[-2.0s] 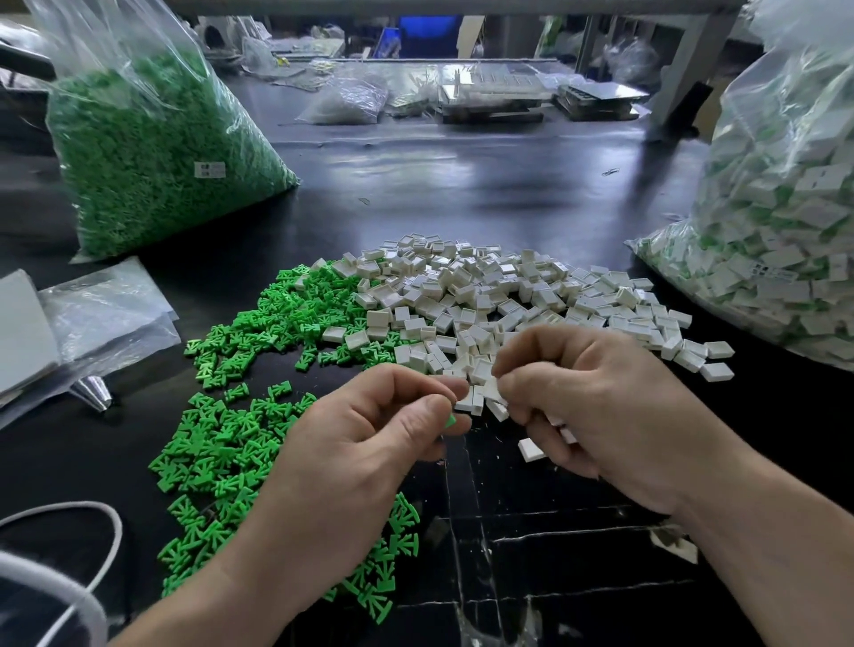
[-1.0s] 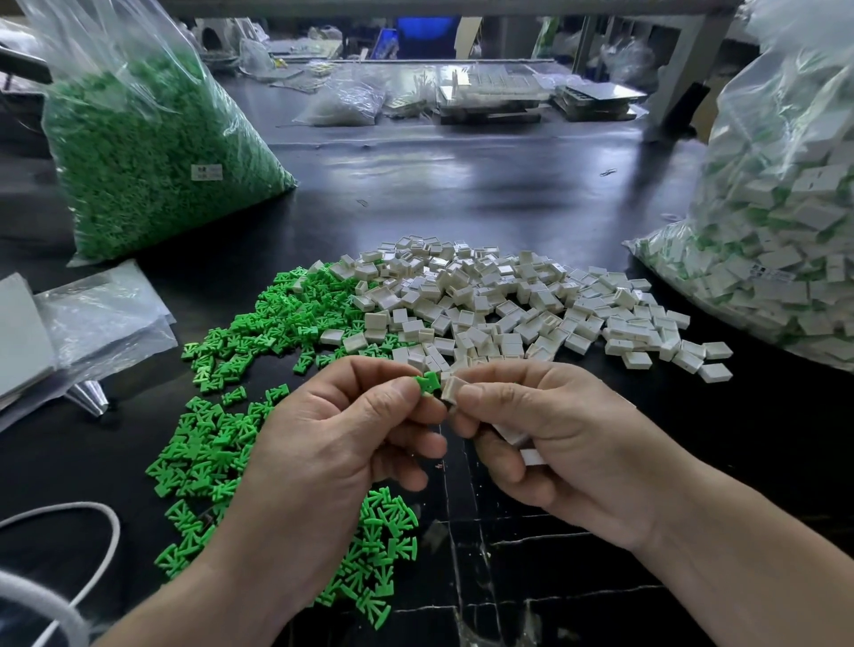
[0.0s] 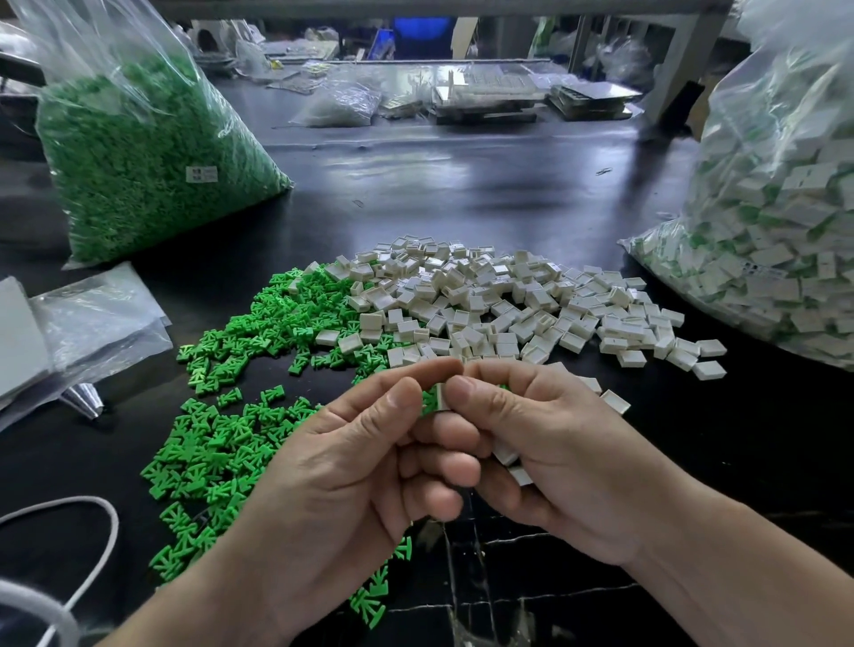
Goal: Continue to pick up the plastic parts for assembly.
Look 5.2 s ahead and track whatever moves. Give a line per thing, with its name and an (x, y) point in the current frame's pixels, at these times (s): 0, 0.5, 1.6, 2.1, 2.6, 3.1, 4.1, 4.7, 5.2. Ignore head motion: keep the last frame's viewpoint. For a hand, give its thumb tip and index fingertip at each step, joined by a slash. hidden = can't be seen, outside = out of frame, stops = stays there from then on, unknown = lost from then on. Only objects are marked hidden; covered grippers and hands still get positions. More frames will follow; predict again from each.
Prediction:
green plastic clip: (428, 400) hidden hidden (528, 350) hidden hidden hidden hidden hidden
white plastic housing: (442, 396) (427, 412) (441, 395) (549, 356) hidden hidden hidden hidden hidden
handful of assembled white and green parts: (511, 462) (500, 477) (499, 457) (567, 392) (542, 418) (528, 402) (521, 455) (523, 443) (519, 468)
white plastic housing: hidden hidden hidden hidden hidden (487, 436) (450, 414) (466, 390) (449, 402)
left hand: (427, 390)/(469, 369) (441, 400)/(461, 392) (442, 415)/(444, 385) (408, 394)/(403, 375) (394, 442)/(366, 417) (375, 415)/(368, 431) (430, 408)/(440, 388) (423, 403)/(434, 384) (440, 409)/(439, 402)
right hand: (448, 389)/(425, 422) (430, 406)/(407, 421) (436, 384)/(456, 446) (541, 336)/(528, 321) (487, 432)/(517, 430) (497, 421)/(471, 414) (447, 429)/(457, 417) (459, 417)/(452, 398) (425, 421)/(441, 428)

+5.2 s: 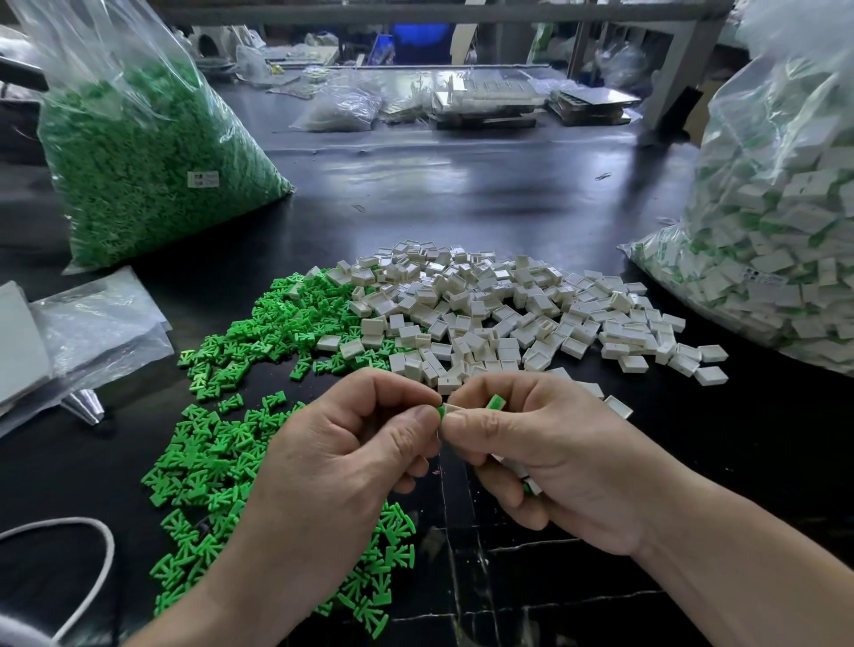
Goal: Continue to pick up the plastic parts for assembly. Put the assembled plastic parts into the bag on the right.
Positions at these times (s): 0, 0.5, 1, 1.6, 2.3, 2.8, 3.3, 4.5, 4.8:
left hand: (443, 416)/(442, 409) (426, 423)/(436, 402) (438, 429)/(444, 409) (445, 405)/(473, 392) (445, 412)/(469, 399) (449, 415)/(465, 399) (461, 438)/(458, 414) unknown
right hand: (429, 429)/(445, 436) (437, 410)/(437, 425) (445, 409)/(434, 421) (448, 417)/(408, 423) (439, 417)/(401, 424) (434, 419)/(397, 432) (445, 413)/(461, 441) unknown

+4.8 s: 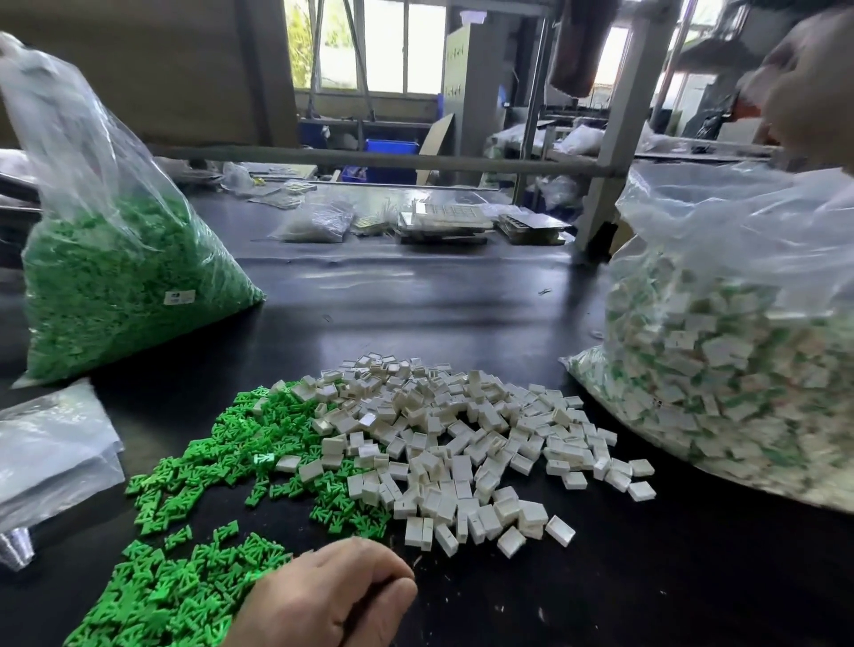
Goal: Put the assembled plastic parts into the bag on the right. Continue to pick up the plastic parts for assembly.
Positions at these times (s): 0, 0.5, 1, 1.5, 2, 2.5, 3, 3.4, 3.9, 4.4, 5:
green plastic clip: hidden hidden hidden hidden hidden hidden (359, 517) (355, 512) (361, 532) (383, 534) (383, 542)
white plastic housing: hidden hidden hidden hidden hidden (439, 479) (442, 497) (436, 493) (399, 530) (395, 536) (393, 540)
white plastic housing: hidden hidden hidden hidden hidden (447, 511) (459, 527) (485, 546) (451, 591) (455, 603) hidden

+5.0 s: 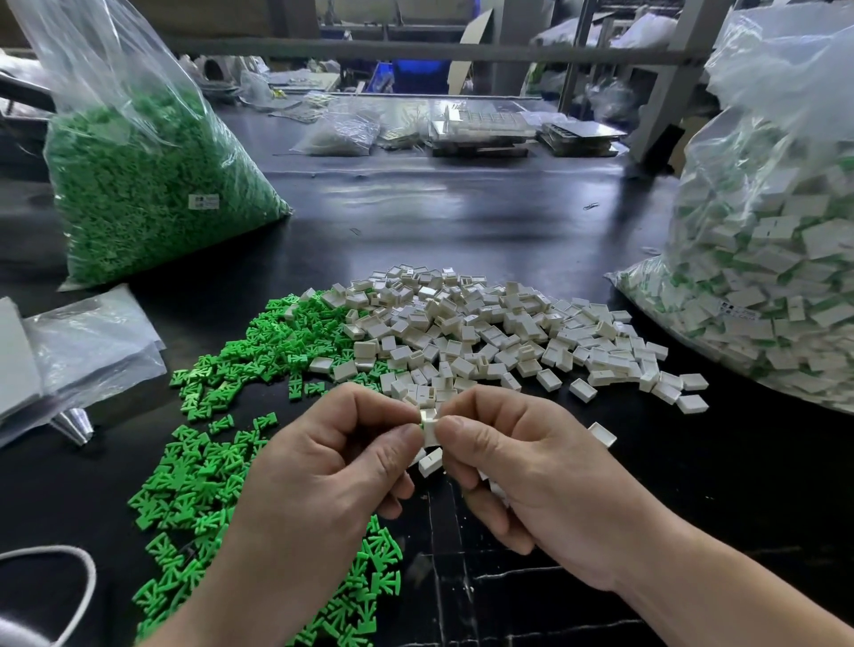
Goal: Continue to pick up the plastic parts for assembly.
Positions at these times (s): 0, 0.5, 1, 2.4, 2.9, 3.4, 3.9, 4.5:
green plastic clip: (420, 426) (418, 443) (412, 462) (427, 415) (434, 396) (436, 395) (465, 456) (503, 447)
white plastic housing: (430, 427) (429, 441) (422, 461) (441, 421) (443, 408) (446, 403) (485, 462) (521, 450)
white plastic housing: hidden hidden hidden (499, 494) (426, 612) stops
white plastic housing: hidden hidden hidden (478, 461) (449, 442) (433, 429) (428, 422) (475, 402)
left hand: (423, 448)/(423, 432) (432, 437)/(463, 424) (427, 447)/(451, 437) (442, 447)/(438, 413) (447, 474)/(446, 409) (432, 440)/(431, 421) (435, 429)/(429, 412) (389, 448)/(369, 421)
right hand: (432, 425)/(436, 452) (438, 437)/(406, 449) (429, 458)/(421, 481) (437, 416)/(439, 450) (446, 397)/(428, 416) (452, 394)/(429, 415) (455, 443)/(420, 412) (469, 398)/(465, 395)

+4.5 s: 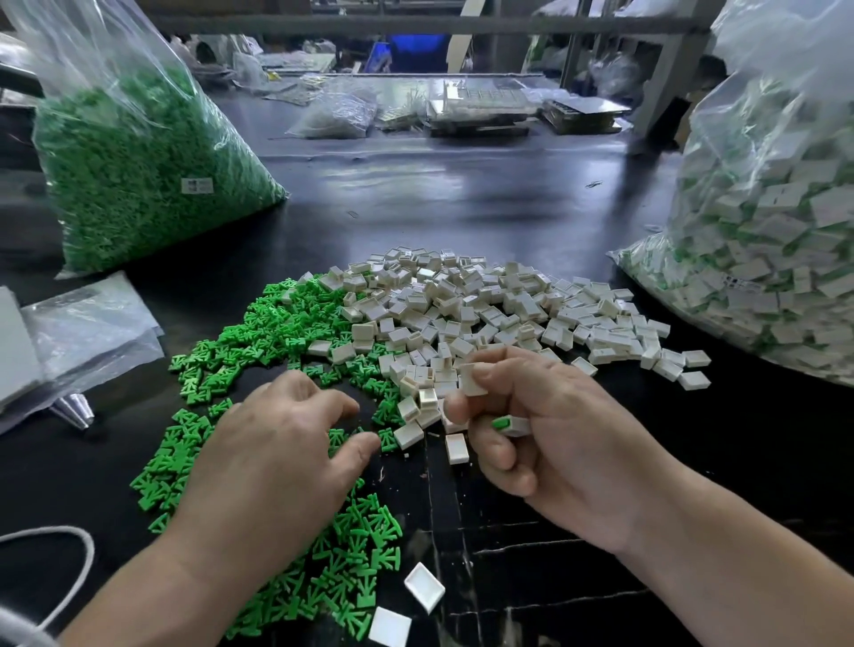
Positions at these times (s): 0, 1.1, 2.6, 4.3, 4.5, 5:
green plastic clip: (500, 424) hidden hidden hidden (490, 462) (483, 446)
white plastic housing: (519, 427) hidden hidden hidden (499, 460) (501, 446)
white plastic housing: (472, 380) (433, 403) (426, 412) hidden (437, 410) (467, 403)
green plastic clip: hidden (415, 401) (414, 415) (378, 452) (427, 410) (453, 406)
left hand: (387, 428)/(367, 402) (392, 398)/(417, 398) (402, 410)/(425, 427) (357, 346)/(429, 398) (426, 397)/(438, 393) (422, 420)/(425, 410)
right hand: (466, 376)/(462, 373) (429, 398)/(421, 407) (422, 415)/(418, 441) (384, 445)/(404, 470) (437, 405)/(440, 425) (467, 417)/(460, 407)

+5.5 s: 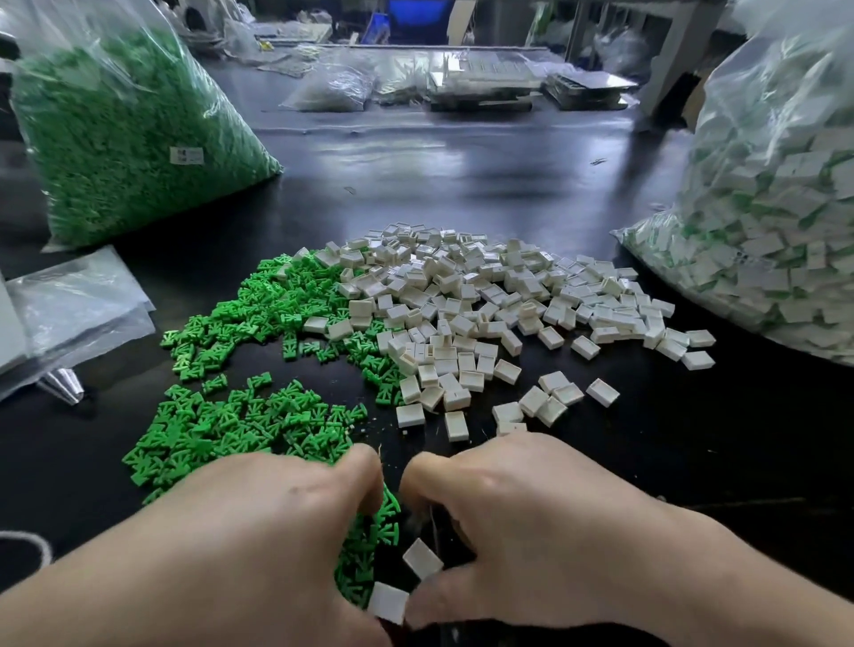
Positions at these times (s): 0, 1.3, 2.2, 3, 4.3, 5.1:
white plastic housing: (423, 559) (444, 381) (452, 372) (439, 386) (444, 405) hidden
green plastic clip: hidden hidden (403, 371) (430, 382) (432, 408) hidden
left hand: (413, 575)/(374, 487) (361, 405)/(346, 388) (401, 384)/(411, 370) (419, 389)/(421, 390) (424, 411)/(427, 430) (347, 333)/(459, 441)
right hand: (376, 578)/(398, 500) (441, 371)/(432, 395) (438, 400)/(426, 381) (438, 396)/(432, 406) (436, 406)/(438, 439) (344, 457)/(324, 491)

